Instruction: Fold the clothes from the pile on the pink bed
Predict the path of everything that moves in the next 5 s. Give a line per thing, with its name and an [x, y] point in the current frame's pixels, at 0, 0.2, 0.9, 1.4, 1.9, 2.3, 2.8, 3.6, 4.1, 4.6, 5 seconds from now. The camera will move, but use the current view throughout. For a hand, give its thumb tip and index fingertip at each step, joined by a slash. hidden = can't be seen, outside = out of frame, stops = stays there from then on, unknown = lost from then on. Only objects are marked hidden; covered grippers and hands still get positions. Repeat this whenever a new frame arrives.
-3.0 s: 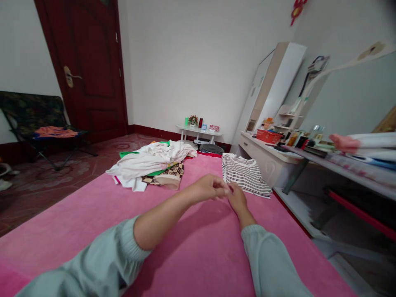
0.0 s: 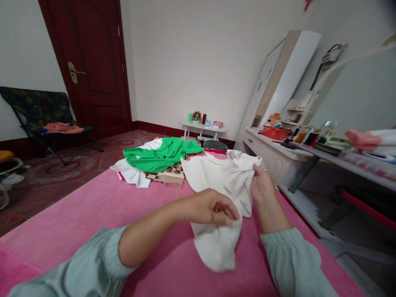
white T-shirt: [220, 194] [226, 222] [189, 204] [223, 162] [212, 200] [209, 170] [208, 169] [208, 213] stops
brown patterned garment: [170, 174] [170, 174] [170, 174] [170, 174] [170, 174] [170, 174] [170, 174] [170, 174] [175, 169] [167, 170] [162, 170]
left hand: [235, 213]/[233, 211] [224, 196]/[228, 160] [154, 148]/[152, 147] [181, 152]/[181, 155] [173, 142]/[175, 142] [188, 173]/[187, 168] [186, 184]/[189, 180] [189, 176]/[188, 178] [178, 178]/[184, 173] unknown
right hand: [249, 163]/[248, 161] [224, 173]/[220, 170] [196, 230]/[202, 215] unknown

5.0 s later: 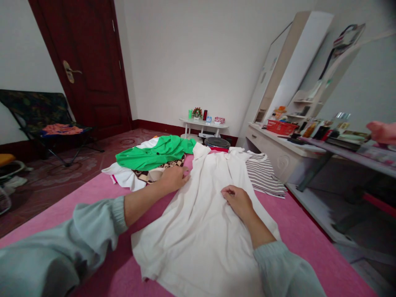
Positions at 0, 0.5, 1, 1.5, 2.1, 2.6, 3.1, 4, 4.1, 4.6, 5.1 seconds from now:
white T-shirt: [205, 219] [194, 195] [186, 190] [182, 189] [206, 195] [202, 194] [210, 200] [208, 192] [209, 194] [205, 192] [205, 191]
left hand: [187, 177]/[185, 175] [191, 183]/[186, 182] [191, 179]/[187, 179] [170, 169]/[174, 165] [193, 185]/[196, 178] [193, 185]/[196, 178] [193, 185]/[196, 178] [190, 151]/[192, 141] [190, 152]/[190, 145] [178, 145]/[177, 144] [173, 140]/[173, 142]
right hand: [224, 193]/[222, 194] [213, 181]/[214, 182] [193, 157]/[196, 155] [196, 144]/[197, 143] [239, 158]/[242, 160] [229, 164]/[225, 164] [235, 167]/[237, 160] [209, 180]/[212, 174] stops

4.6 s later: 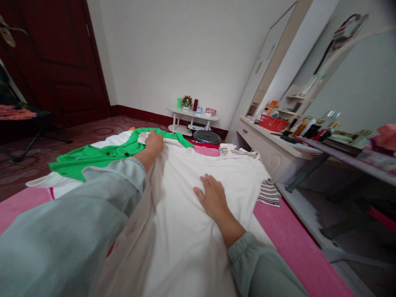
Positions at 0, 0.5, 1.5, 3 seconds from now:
white T-shirt: [189, 210] [186, 213] [188, 216] [193, 225]
left hand: [158, 141]/[158, 140] [151, 135]/[151, 137] [171, 167]/[172, 167] [160, 151]/[157, 152]
right hand: [196, 188]/[200, 178] [197, 188]/[200, 178] [229, 174]/[231, 167] [254, 160]/[256, 156]

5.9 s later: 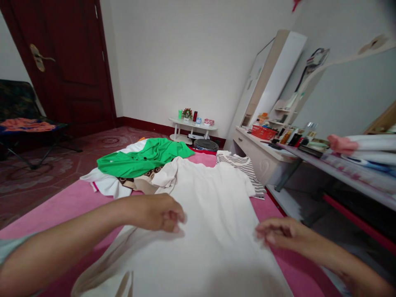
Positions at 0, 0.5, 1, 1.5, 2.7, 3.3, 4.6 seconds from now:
white T-shirt: [201, 227] [209, 215] [208, 214] hidden [201, 210] [201, 210] [188, 212]
left hand: [178, 232]/[183, 227] [194, 190]/[194, 181] [195, 190]/[194, 180] [195, 190]/[194, 180] [195, 190]/[194, 180] [195, 190]/[193, 181] [150, 147]/[147, 149]
right hand: [268, 242]/[258, 237] [248, 176]/[251, 179] [247, 169]/[249, 165] unknown

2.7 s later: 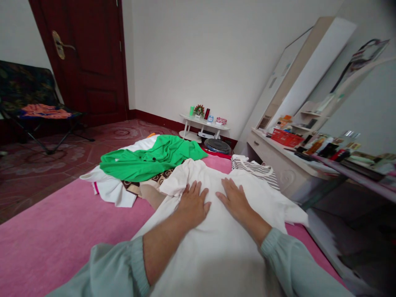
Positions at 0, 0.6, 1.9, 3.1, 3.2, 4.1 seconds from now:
white T-shirt: [217, 227] [217, 227] [200, 229] [211, 249] [206, 248] [200, 233]
left hand: [209, 202]/[207, 189] [209, 203]/[207, 190] [160, 145]/[156, 147] [215, 202]/[215, 190] [190, 216]/[190, 203] [128, 284]/[138, 271]

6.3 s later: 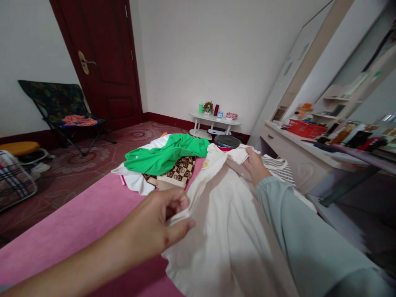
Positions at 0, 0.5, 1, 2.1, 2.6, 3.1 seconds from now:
white T-shirt: [226, 219] [227, 216] [231, 218] [239, 219] [242, 222] [242, 218]
left hand: [196, 223]/[184, 219] [218, 199]/[225, 197] [205, 189]/[208, 180] [174, 267]/[176, 254] [181, 266]/[185, 268] [214, 224]/[213, 224]
right hand: [244, 149]/[245, 148] [237, 168]/[239, 164] [247, 164]/[250, 158] [226, 238]/[213, 236] [229, 243]/[223, 243] [222, 244]/[218, 248]

